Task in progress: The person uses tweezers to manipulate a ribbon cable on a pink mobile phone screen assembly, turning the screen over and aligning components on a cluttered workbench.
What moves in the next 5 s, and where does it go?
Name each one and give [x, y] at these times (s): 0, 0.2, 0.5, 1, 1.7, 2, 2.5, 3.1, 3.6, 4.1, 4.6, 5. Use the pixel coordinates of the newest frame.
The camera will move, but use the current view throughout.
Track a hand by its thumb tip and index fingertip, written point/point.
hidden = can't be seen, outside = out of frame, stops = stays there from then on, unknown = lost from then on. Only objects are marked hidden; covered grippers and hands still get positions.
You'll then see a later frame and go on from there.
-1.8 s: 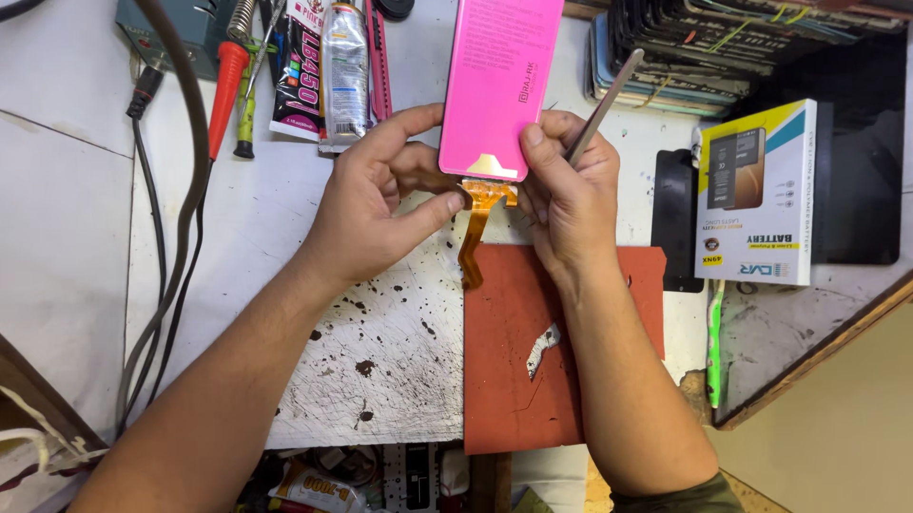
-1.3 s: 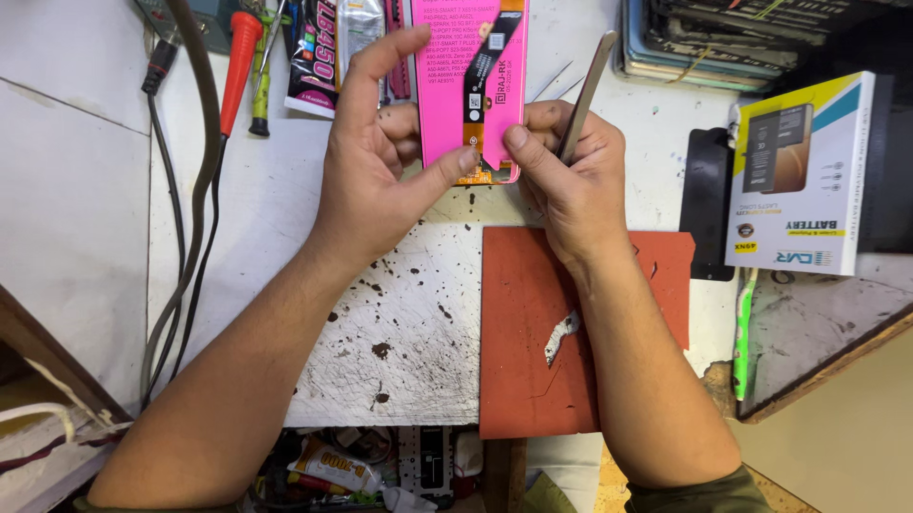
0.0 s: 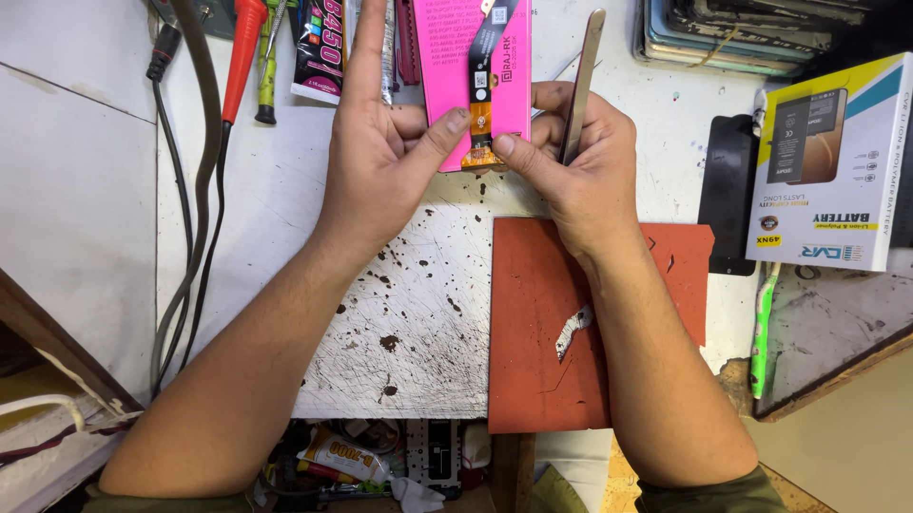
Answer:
pink phone screen assembly with ribbon cable: [474, 43] [446, 61] [388, 50] [366, 43] [363, 44] [357, 41] [354, 41] [356, 44] [356, 48] [350, 40] [402, 44] [402, 48]
curved-tip metal tweezers: [578, 107] [562, 112] [653, 113] [609, 125] [601, 128] [597, 127] [594, 126] [587, 133] [587, 134] [663, 94] [569, 102] [571, 103]
left hand: [464, 119]/outside [468, 126]/[445, 70] [449, 105]/[439, 83] [437, 94]/[433, 87] [432, 92]/[429, 88] [428, 92]/[425, 91] [428, 92]/[424, 89] [428, 95]/[425, 94] [428, 96]/[425, 95] [425, 92]/[420, 90] [470, 117]/[472, 108] [474, 120]/[477, 112]
right hand: [498, 140]/[512, 105] [489, 150]/[499, 113] [673, 73]/[600, 112] [590, 112]/[586, 104] [550, 122]/[558, 108] [547, 121]/[555, 104] [542, 122]/[552, 108] [534, 127]/[541, 109] [540, 125]/[547, 108] [645, 80]/[640, 71] [502, 133]/[513, 112] [494, 138]/[506, 131]

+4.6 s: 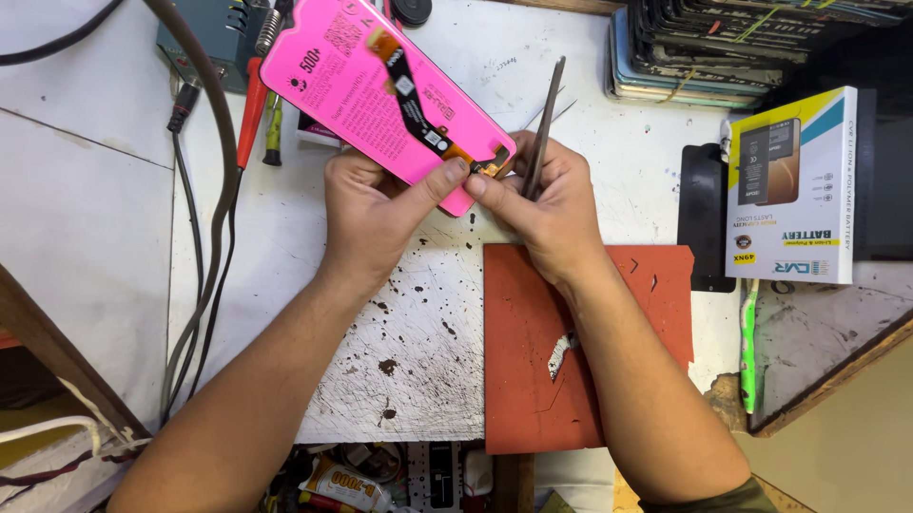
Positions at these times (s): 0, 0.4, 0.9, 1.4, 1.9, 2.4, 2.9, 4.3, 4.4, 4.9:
left hand: [451, 167]/[452, 159] [455, 169]/[457, 162] [453, 167]/[454, 158] [454, 171]/[456, 164] [457, 172]/[459, 169] [461, 173]/[462, 172] [461, 173]/[461, 169] [467, 177]/[467, 171] stops
right hand: [481, 179]/[490, 159] [474, 182]/[485, 176] [481, 181]/[487, 177] [480, 186]/[494, 188] [479, 189]/[492, 188] [481, 184]/[492, 191] [481, 196]/[486, 184] [484, 199]/[480, 179] stops

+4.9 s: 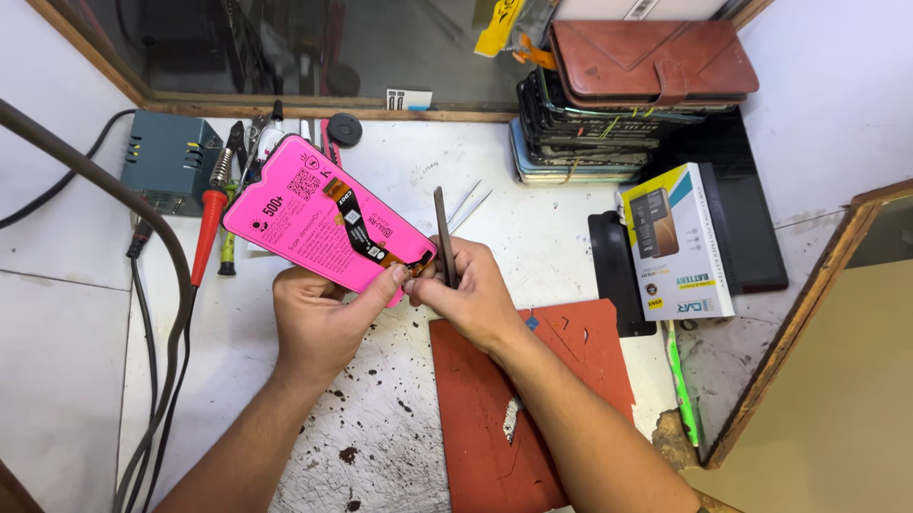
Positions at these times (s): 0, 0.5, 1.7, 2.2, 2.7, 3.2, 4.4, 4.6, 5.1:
pink phone screen assembly with ribbon cable: [331, 224] [328, 225] [327, 222] [351, 243] [353, 247] [359, 253] [319, 227] [334, 235] [342, 237]

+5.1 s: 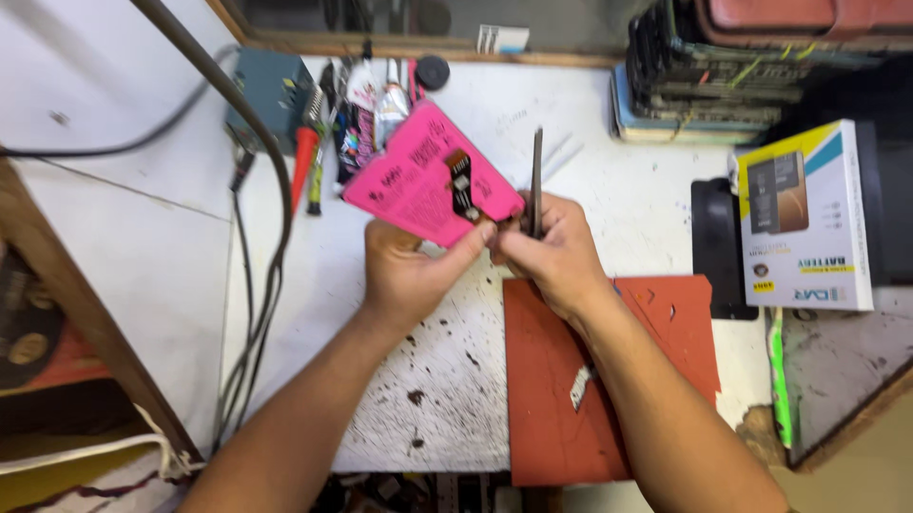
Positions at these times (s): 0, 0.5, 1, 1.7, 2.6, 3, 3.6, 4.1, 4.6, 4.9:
pink phone screen assembly with ribbon cable: [432, 182] [417, 165] [415, 165] [440, 184] [414, 172] [433, 177] [440, 186] [414, 166] stops

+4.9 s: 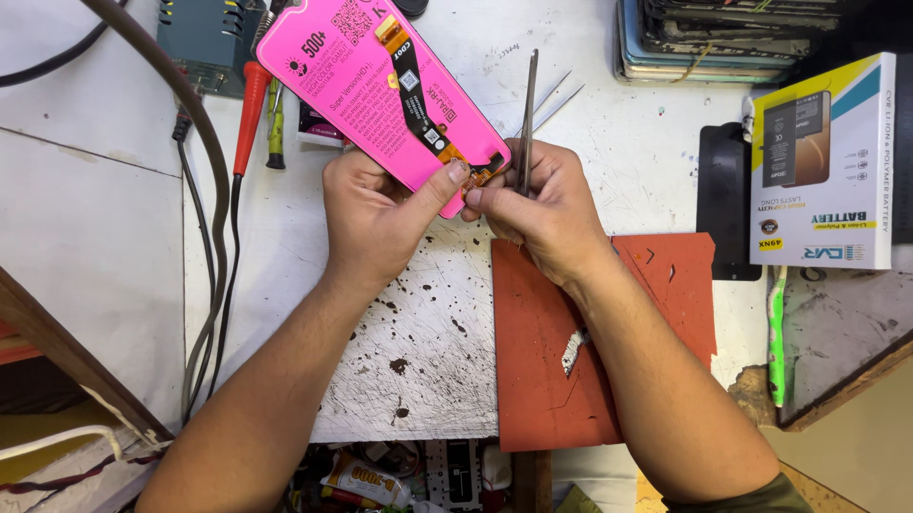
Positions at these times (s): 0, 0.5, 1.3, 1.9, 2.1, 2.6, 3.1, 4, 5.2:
pink phone screen assembly with ribbon cable: [384, 91] [420, 129] [373, 97] [497, 234] [493, 240] [490, 244] [484, 244] [445, 228] [438, 224]
curved-tip metal tweezers: [526, 141] [530, 142] [529, 145] [588, 107] [553, 126] [545, 127] [550, 127] [582, 143] [569, 161]
left hand: [456, 169]/[457, 173] [477, 188]/[476, 174] [438, 160]/[444, 159] [477, 186]/[497, 157] [500, 186]/[502, 179] [501, 184]/[498, 179] [496, 181]/[494, 176] [449, 163]/[449, 128] [451, 163]/[435, 132]
right hand: [475, 196]/[476, 179] [486, 193]/[477, 177] [473, 184]/[484, 165] [539, 151]/[531, 132] [522, 164]/[514, 146] [518, 167]/[510, 154] [514, 166]/[505, 155] [519, 145]/[529, 129] [507, 158]/[521, 146]

